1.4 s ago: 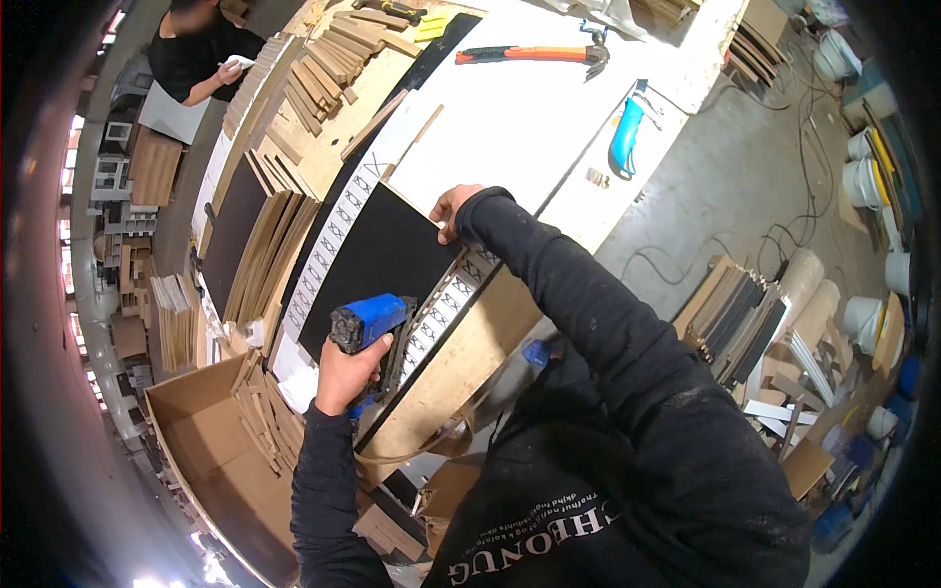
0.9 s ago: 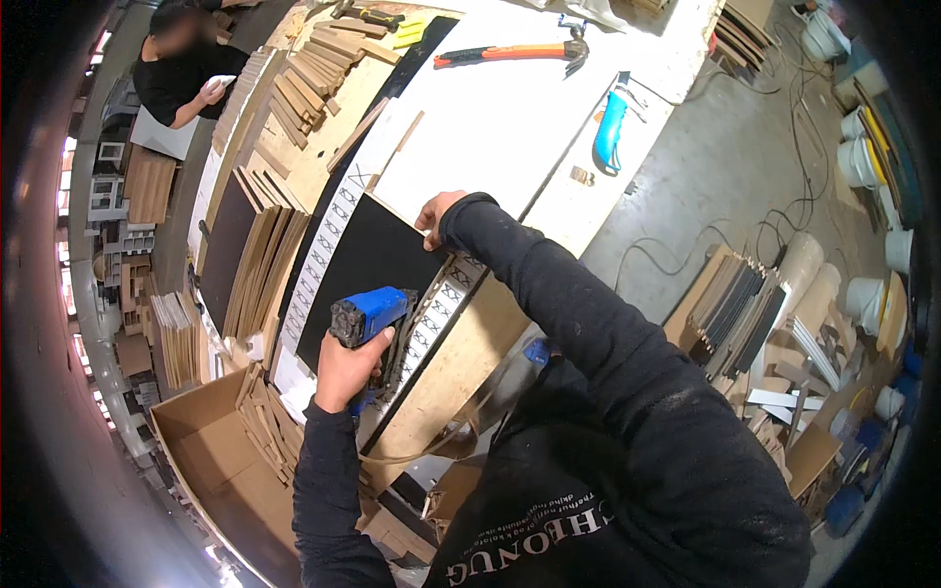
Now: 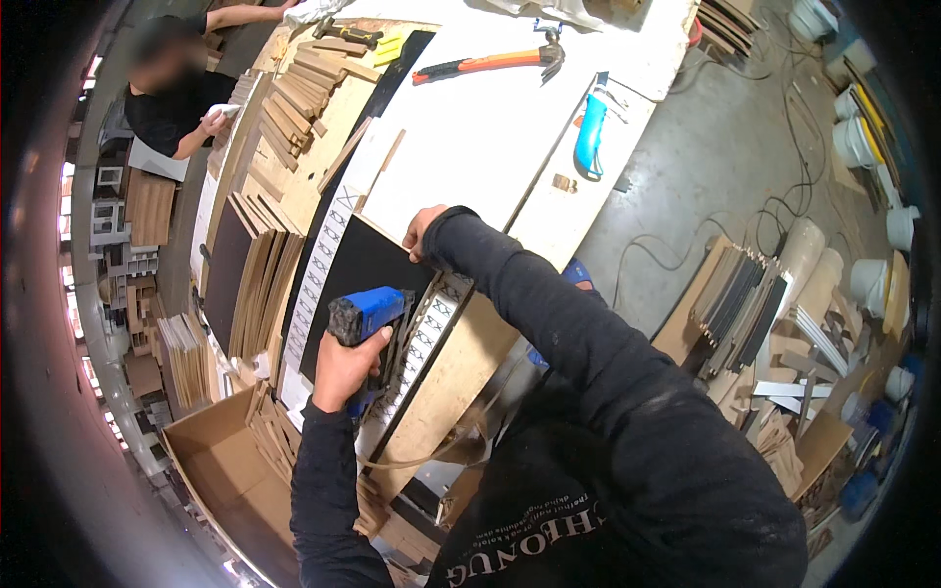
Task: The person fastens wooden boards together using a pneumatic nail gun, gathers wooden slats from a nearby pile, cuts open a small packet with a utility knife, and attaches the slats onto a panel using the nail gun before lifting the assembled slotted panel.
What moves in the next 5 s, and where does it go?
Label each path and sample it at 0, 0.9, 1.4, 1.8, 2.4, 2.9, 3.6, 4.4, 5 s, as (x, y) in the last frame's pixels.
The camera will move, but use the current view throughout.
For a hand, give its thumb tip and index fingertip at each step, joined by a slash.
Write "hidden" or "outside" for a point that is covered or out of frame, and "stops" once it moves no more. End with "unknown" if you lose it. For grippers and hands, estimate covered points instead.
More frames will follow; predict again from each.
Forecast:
blue pneumatic nail gun: (375, 323) (384, 298) (339, 419) (343, 497) (312, 462) (324, 469) stops
black panel with wooden slats: (363, 279) (363, 279) (363, 279) (363, 279) (363, 279) (363, 279) (390, 328) (347, 323) (412, 307)
left hand: (386, 332)/(377, 333) (394, 311)/(384, 315) (347, 423)/(344, 421) (345, 493)/(345, 495) (326, 452)/(320, 457) (368, 421)/(364, 417) (382, 421)/(393, 430) (337, 404)/(327, 397) (366, 378)/(362, 379)
right hand: (418, 262)/(411, 244) (412, 252)/(412, 247) (464, 240)/(454, 227) (554, 345)/(550, 332) (540, 357)/(533, 336) (503, 302)/(492, 281) (463, 283)/(462, 249) (393, 277)/(363, 230) (460, 225)/(457, 197)

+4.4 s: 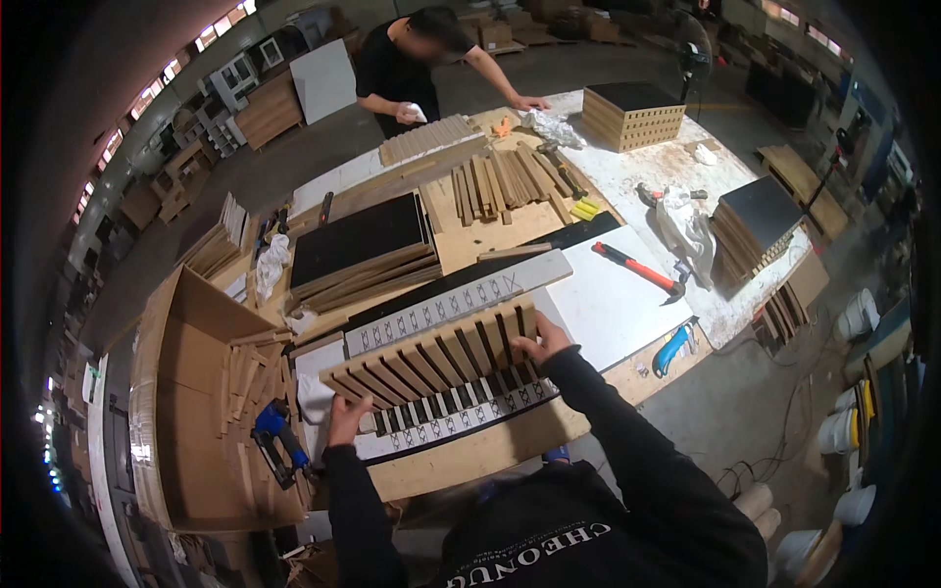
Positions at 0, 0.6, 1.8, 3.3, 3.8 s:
black panel with wooden slats: (437, 357) (482, 384) (511, 410) (518, 332) (547, 308)
left hand: (363, 404)/(355, 393) (397, 405)/(393, 404) (426, 442)/(408, 434) (491, 362)/(477, 355) (515, 340)/(499, 310)
right hand: (516, 354)/(526, 312) (562, 355)/(572, 338) (608, 426)/(611, 421) (668, 333)/(691, 311) (656, 281)/(655, 273)

